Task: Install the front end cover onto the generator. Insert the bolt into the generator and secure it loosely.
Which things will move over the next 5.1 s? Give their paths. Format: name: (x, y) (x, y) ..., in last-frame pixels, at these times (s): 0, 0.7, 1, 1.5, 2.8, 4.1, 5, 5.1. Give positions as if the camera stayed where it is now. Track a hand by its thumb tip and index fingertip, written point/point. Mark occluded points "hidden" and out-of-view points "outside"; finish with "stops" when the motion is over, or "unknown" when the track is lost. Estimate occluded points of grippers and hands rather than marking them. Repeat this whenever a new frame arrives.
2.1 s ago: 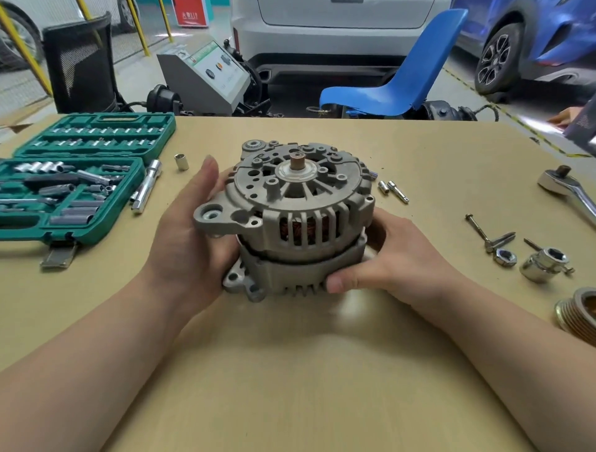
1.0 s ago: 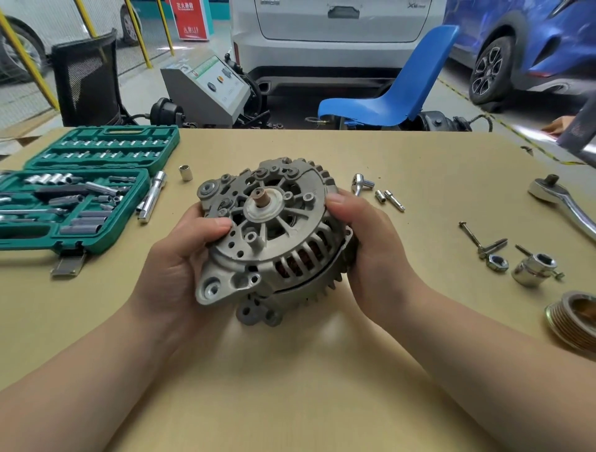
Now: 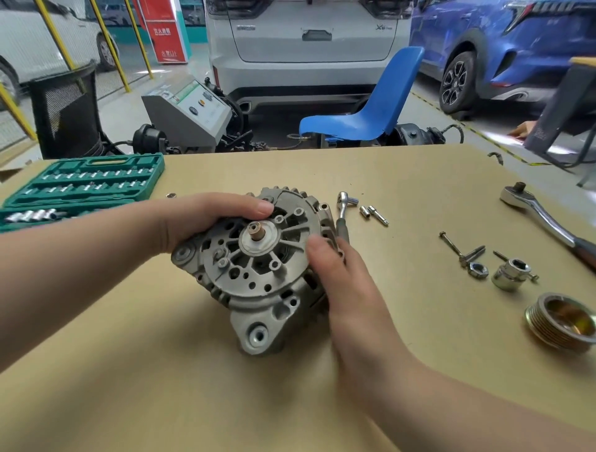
gray metal generator with end cover: (264, 259) (253, 239) (254, 256) (254, 257) (263, 248) (273, 220) (271, 225) (271, 225)
long metal bolt: (452, 246) (452, 246) (452, 246) (452, 246) (452, 246) (452, 246) (388, 220) (378, 216)
left hand: (267, 213)/(274, 230) (231, 225)/(224, 179) (245, 268)/(226, 194) (189, 206)/(228, 199) (208, 201)/(234, 207) (220, 185)/(243, 197) (272, 237)/(229, 170) (271, 235)/(227, 170)
right hand: (299, 242)/(310, 230) (266, 247)/(267, 155) (281, 288)/(251, 175) (258, 284)/(310, 192) (307, 212)/(295, 213) (319, 183)/(297, 208) (446, 232)/(449, 227) (445, 229)/(440, 227)

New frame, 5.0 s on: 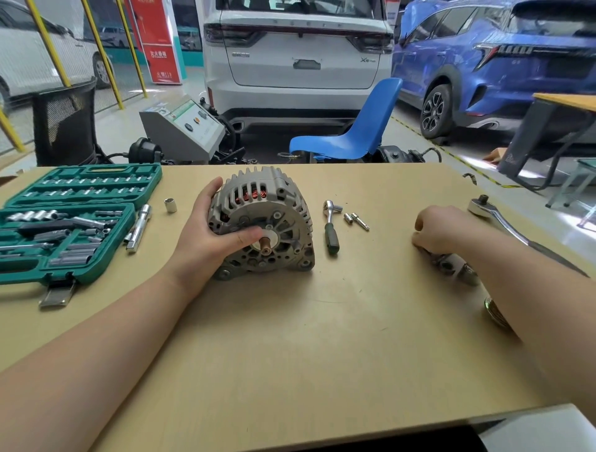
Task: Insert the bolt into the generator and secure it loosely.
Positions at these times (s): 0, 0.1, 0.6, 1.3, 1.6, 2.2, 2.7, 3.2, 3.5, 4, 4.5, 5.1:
gray metal generator with end cover: (264, 222) (264, 223) (263, 222) (258, 227) (257, 227) (257, 226) (258, 225) (263, 222) (273, 221) (272, 217) (266, 212) (265, 207)
long metal bolt: (358, 213) (350, 209) (298, 183) (286, 196) (280, 192) (283, 197) (283, 193) (286, 188) (288, 185) (292, 179) stops
long metal bolt: (442, 253) (442, 253) (442, 253) (442, 253) (442, 253) (442, 253) (442, 253) (442, 253) (442, 253) hidden hidden (240, 225)
left hand: (264, 230)/(227, 174) (264, 229)/(225, 174) (238, 199)/(226, 173) (285, 166)/(287, 169) (283, 167)/(289, 172) (280, 169)/(291, 166) (283, 164)/(292, 166) (295, 185)/(297, 158) (314, 169)/(291, 151) (287, 197)/(287, 156) (238, 154)/(260, 160) (228, 156)/(257, 172)
right hand: (421, 236)/(423, 232) (419, 234)/(415, 233) (312, 177)/(310, 165) (300, 211)/(300, 211) (282, 204)/(287, 206) (285, 214)/(295, 200) (291, 198)/(294, 192) (346, 185)/(342, 182) (428, 237)/(425, 234) (421, 250)/(423, 252) (406, 227)/(414, 231) (261, 237)/(265, 247)

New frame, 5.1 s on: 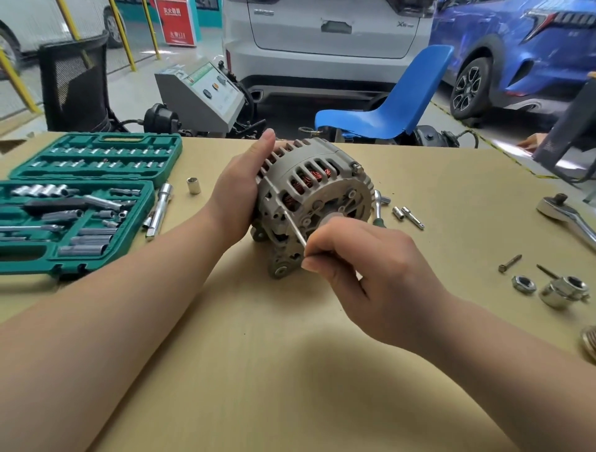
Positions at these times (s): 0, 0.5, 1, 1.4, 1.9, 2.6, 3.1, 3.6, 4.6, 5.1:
gray metal generator with end cover: (310, 198) (314, 197) (313, 194) (295, 197) (300, 202) (313, 205) (311, 204) (312, 203) (295, 198) (292, 197)
long metal bolt: (294, 227) (283, 235) (277, 230) (272, 226) (288, 220) stops
long metal bolt: (510, 264) (510, 264) (510, 264) (510, 264) (510, 264) (510, 264) (475, 229) (430, 184) (370, 232) (353, 249)
left hand: (270, 132)/(303, 154) (270, 132)/(302, 153) (263, 132)/(299, 155) (257, 187)/(283, 173) (295, 236)/(267, 159) (297, 238)/(267, 152) (283, 229)/(269, 157) (298, 230)/(271, 157) (260, 220)/(275, 166) (246, 217)/(270, 166)
right hand: (319, 244)/(320, 254) (307, 248)/(308, 256) (295, 237)/(301, 241) (280, 216)/(304, 195) (331, 191)/(330, 173) (537, 255)/(510, 249) (476, 257)/(480, 262) (436, 190)/(434, 187) (375, 245)/(365, 245) (360, 265)/(350, 266)

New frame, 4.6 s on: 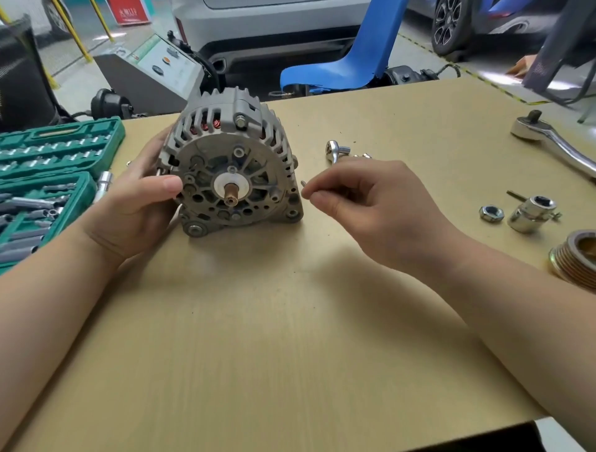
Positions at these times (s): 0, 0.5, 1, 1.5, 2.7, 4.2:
long metal bolt: (304, 185) (291, 206) (291, 203) (290, 197) (301, 191) (301, 191)
long metal bolt: (517, 197) (517, 197) (517, 197) (517, 197) (517, 197) (204, 252)
left hand: (190, 192)/(206, 131) (179, 192)/(201, 132) (191, 198)/(204, 132) (183, 192)/(201, 131) (188, 190)/(198, 128) (203, 239)/(204, 154)
right hand: (318, 198)/(306, 200) (305, 223)/(296, 225) (308, 221)/(299, 224) (307, 213)/(302, 213) (476, 156)/(503, 150) (233, 270)/(219, 261)

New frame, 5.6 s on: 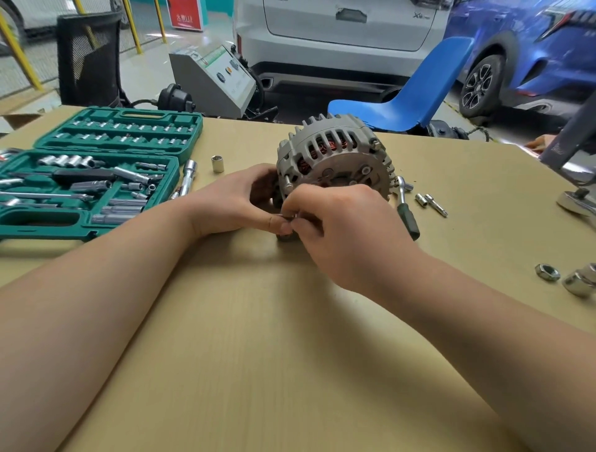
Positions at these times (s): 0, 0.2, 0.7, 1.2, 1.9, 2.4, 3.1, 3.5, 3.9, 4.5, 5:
gray metal generator with end cover: (335, 160) (335, 161) (334, 170) (344, 188) (363, 193) (360, 184) (366, 192) (366, 192) (367, 195) (349, 200) (325, 181)
long metal bolt: (376, 144) (376, 144) (376, 144) (376, 144) (376, 144) (376, 144) (376, 144) (376, 144) (409, 145) (373, 156) (363, 132)
long metal bolt: (288, 182) (288, 182) (288, 182) (288, 182) (288, 182) (288, 182) (288, 182) (288, 182) (326, 201) (273, 193) (264, 169)
long metal bolt: (396, 213) (396, 213) (396, 213) (396, 213) (396, 213) (396, 213) (396, 213) (396, 213) (390, 220) (382, 230) (376, 213)
long metal bolt: (287, 217) (282, 215) (271, 210) (336, 252) (372, 253) (374, 251) (377, 250) (451, 227) (406, 207) hidden hidden
left hand: (288, 229)/(292, 182) (285, 229)/(290, 182) (280, 229)/(288, 182) (307, 246)/(297, 179) (341, 251)/(312, 172) (336, 248)/(308, 175) (339, 187)/(296, 126) (401, 156)/(381, 101) (426, 159)/(423, 143) (382, 188)/(397, 160) (387, 159)/(362, 123)
right hand: (295, 215)/(287, 211) (294, 224)/(284, 220) (285, 222)/(289, 218) (351, 261)/(355, 260) (385, 272)/(391, 275) (388, 267)/(394, 270) (389, 263)/(393, 264) (463, 192)/(452, 192) (419, 234)/(411, 223) (361, 258)/(363, 202) (356, 226)/(359, 219)

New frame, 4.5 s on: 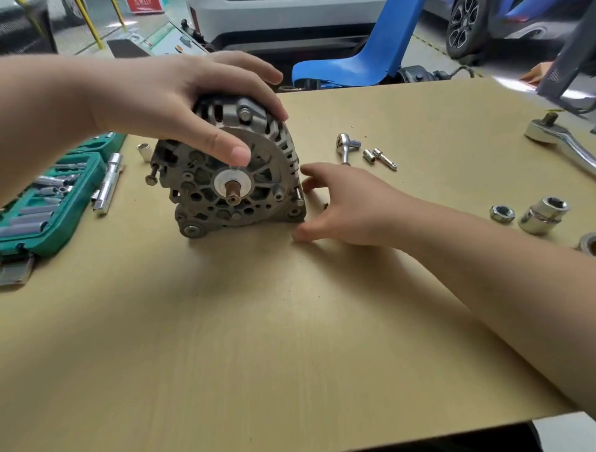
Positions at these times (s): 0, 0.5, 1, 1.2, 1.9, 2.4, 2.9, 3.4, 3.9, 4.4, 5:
gray metal generator with end cover: (231, 170) (227, 153) (230, 138) (235, 139) (239, 142) (235, 139) (232, 150) (239, 150) (239, 154) (240, 152) (245, 149)
long metal bolt: (245, 114) (241, 87) hidden hidden hidden hidden (231, 68) hidden hidden hidden (257, 64)
long metal bolt: (153, 176) (148, 151) (152, 113) (148, 113) (154, 125) (147, 120) (155, 126) (173, 138) (173, 142) (176, 140) (184, 138)
long metal bolt: (299, 198) (297, 179) (304, 132) (305, 129) (320, 140) (313, 131) (313, 124) (329, 135) stops
long metal bolt: hidden hidden hidden hidden (268, 238) (261, 202) (269, 193) (230, 205) (231, 209) (234, 209) (265, 197)
left hand: (257, 150)/(295, 114) (265, 114)/(259, 78) (245, 81)/(242, 109) (243, 72)/(251, 111) (242, 60)/(246, 95) (232, 63)/(240, 97) (226, 69)/(228, 102) (248, 51)/(242, 100) (252, 45)/(240, 103) (252, 48)/(245, 104) (228, 51)/(231, 99)
right hand: (294, 230)/(297, 169) (284, 197)/(291, 188) (298, 152)/(304, 166) (337, 170)/(329, 187) (280, 221)/(280, 217) (289, 192)/(285, 198) (293, 181)/(287, 170) (258, 197)/(255, 198) (254, 198)/(257, 200) (260, 199)/(264, 202) (295, 188)/(293, 182)

